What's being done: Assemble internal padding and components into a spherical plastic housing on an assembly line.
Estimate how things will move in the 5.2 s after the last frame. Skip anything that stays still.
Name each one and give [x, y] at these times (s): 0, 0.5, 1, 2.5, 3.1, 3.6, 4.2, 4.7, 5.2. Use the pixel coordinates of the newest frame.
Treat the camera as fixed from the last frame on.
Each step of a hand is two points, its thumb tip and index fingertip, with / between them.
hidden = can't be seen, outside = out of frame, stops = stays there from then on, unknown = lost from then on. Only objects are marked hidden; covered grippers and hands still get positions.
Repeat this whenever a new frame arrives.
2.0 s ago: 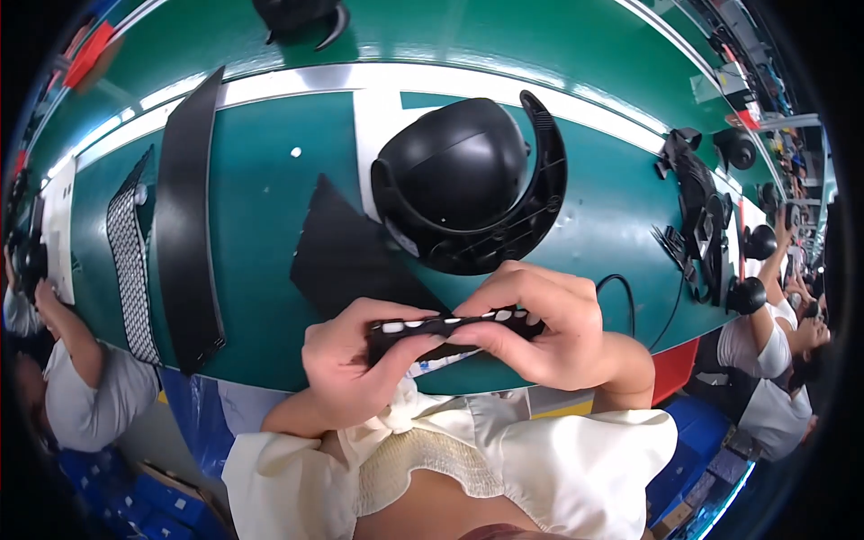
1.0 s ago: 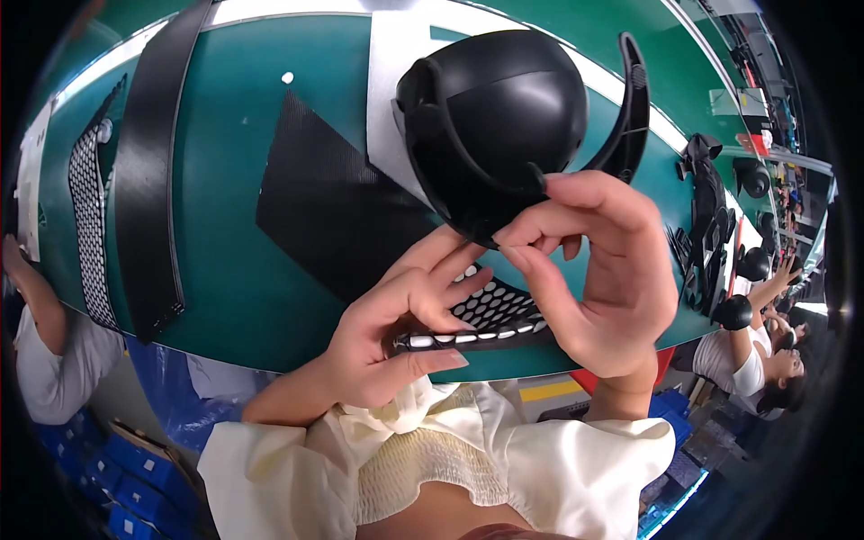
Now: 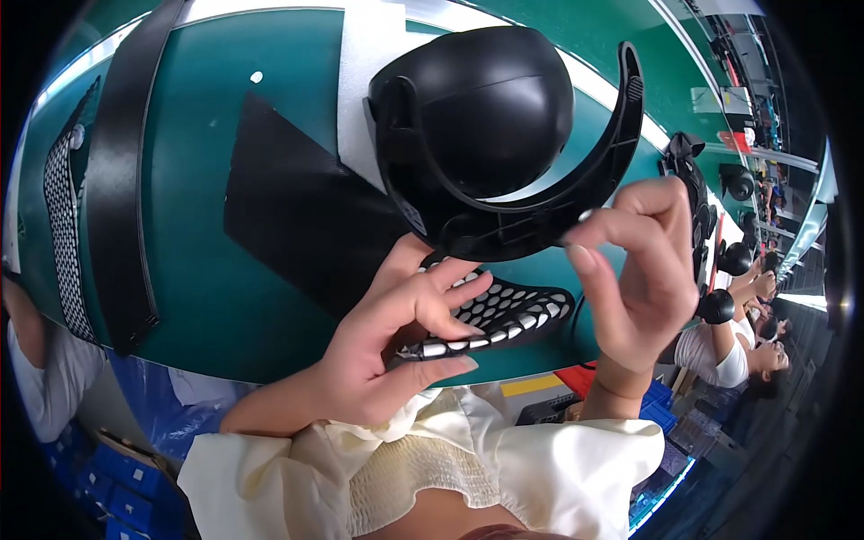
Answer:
black spherical housing with curved stand: [483, 132] [483, 129] [470, 129] [473, 139] [503, 142] [488, 143] [483, 141] [479, 138] [478, 134]
folded sheet of black adhesive pads with 3M backing: [493, 324] [493, 319] [477, 312] [467, 328] [501, 345] [499, 358] [499, 357] [495, 353] [496, 349]
small round black rubber pad: [560, 243] [535, 219] hidden hidden hidden hidden hidden hidden hidden
small round black rubber pad: hidden hidden hidden [522, 352] [564, 253] [581, 227] [582, 209] [582, 194] [575, 189]
small round black rubber pad: hidden hidden hidden hidden [521, 275] [526, 252] [510, 245] [521, 250] [518, 246]
left hand: [463, 366]/[466, 338] [460, 364]/[462, 338] [440, 350]/[440, 319] [478, 348]/[459, 337] [446, 382]/[453, 358] [439, 408]/[453, 377] [438, 393]/[453, 373] [420, 388]/[436, 358] [418, 384]/[433, 356]
right hand: [575, 246]/[586, 232] [555, 235]/[563, 217] [550, 214]/[596, 226] [507, 371]/[537, 368] [541, 273]/[595, 242] [541, 259]/[598, 218] [531, 246]/[590, 264] [600, 203]/[602, 184] [592, 202]/[595, 185]

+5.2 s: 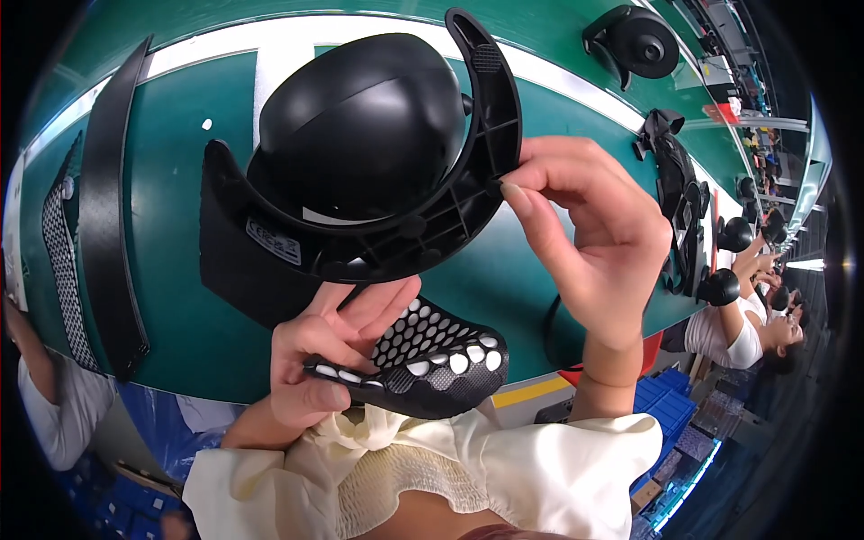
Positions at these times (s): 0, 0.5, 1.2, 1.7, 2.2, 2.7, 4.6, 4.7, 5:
black spherical housing with curved stand: [367, 151] [362, 156] [341, 166] hidden hidden outside hidden hidden hidden
folded sheet of black adhesive pads with 3M backing: [425, 364] [418, 363] [420, 374] [418, 364] [314, 332] [308, 318] [333, 317] stops
left hand: [340, 399]/[363, 373] [331, 389]/[349, 360] [355, 393]/[369, 378] [355, 379]/[349, 358] [237, 322]/[260, 306] [247, 282]/[257, 264] [340, 308]/[318, 279] [339, 307]/[316, 279] unknown
right hand: [521, 197]/[517, 178] [567, 185]/[543, 141] [443, 262]/[428, 205] [388, 279]/[412, 223] [435, 177]/[439, 173] [514, 7]/[515, 11] [291, 74]/[321, 75] stops

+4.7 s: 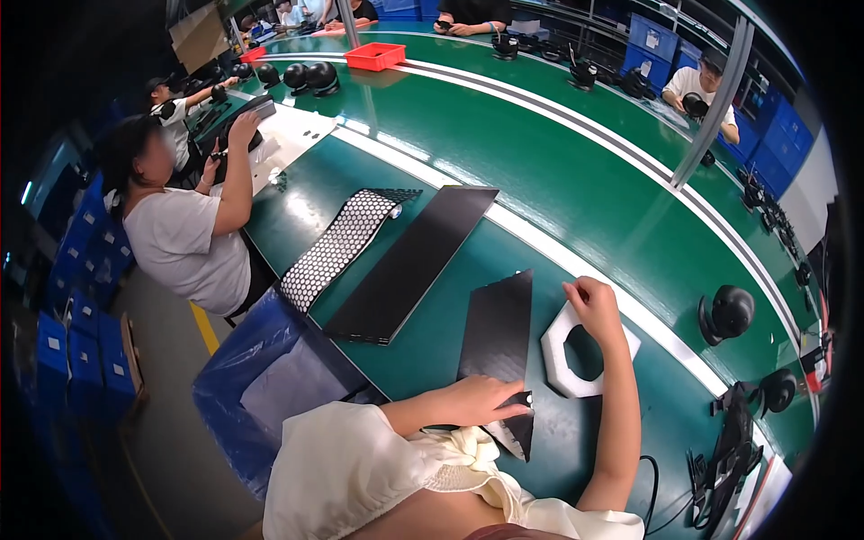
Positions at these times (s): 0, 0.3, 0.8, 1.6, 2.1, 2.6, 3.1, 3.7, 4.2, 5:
folded sheet of black adhesive pads with 3M backing: [513, 418] [513, 419] [514, 419] [515, 419] [514, 419] [515, 418] [515, 421] [498, 419] [497, 417] [484, 407]
right hand: [567, 288]/[577, 297] [566, 289]/[576, 298] [567, 289]/[575, 297] [568, 288]/[578, 297] [569, 288]/[578, 298] [568, 288]/[577, 296] [564, 288]/[574, 298] [552, 282]/[560, 289] unknown

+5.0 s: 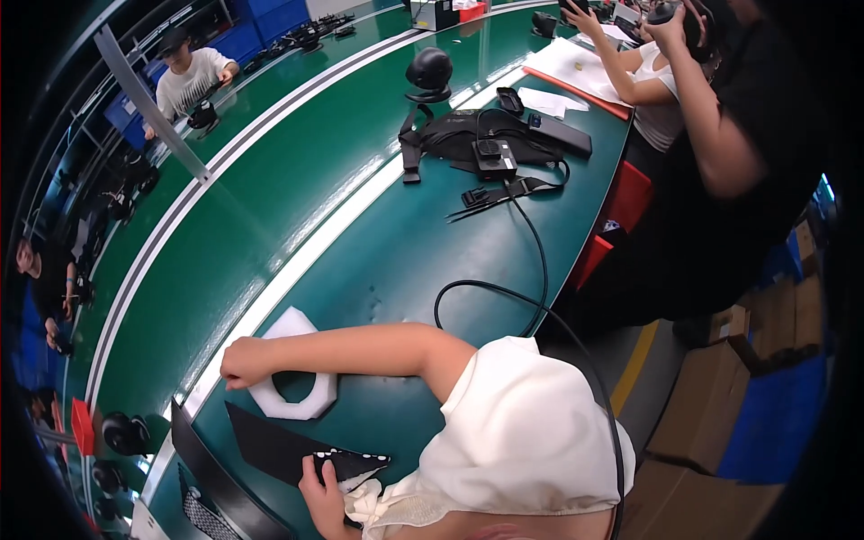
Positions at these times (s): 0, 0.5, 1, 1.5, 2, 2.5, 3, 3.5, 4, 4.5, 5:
folded sheet of black adhesive pads with 3M backing: [350, 467] [347, 468] [350, 468] [357, 457] [352, 456] [354, 455] [265, 496] [263, 510] [265, 480] [268, 461] [266, 455]
left hand: [339, 465]/[324, 448] [326, 464]/[317, 458] [328, 464]/[321, 459] [344, 451]/[336, 449] [342, 451]/[334, 453] [346, 453]/[333, 450] [261, 519]/[256, 522] [273, 510]/[252, 512] [261, 479]/[246, 475] [252, 474]/[262, 464] [253, 468]/[251, 459]
right hand: [233, 390]/[240, 380] [231, 389]/[239, 379] [230, 389]/[239, 377] [242, 377]/[252, 366] [238, 379]/[250, 366] [240, 380]/[250, 368] [200, 432]/[198, 433] [268, 508]/[247, 497] [255, 469]/[245, 459] [253, 445]/[250, 437] [252, 438]/[248, 428]

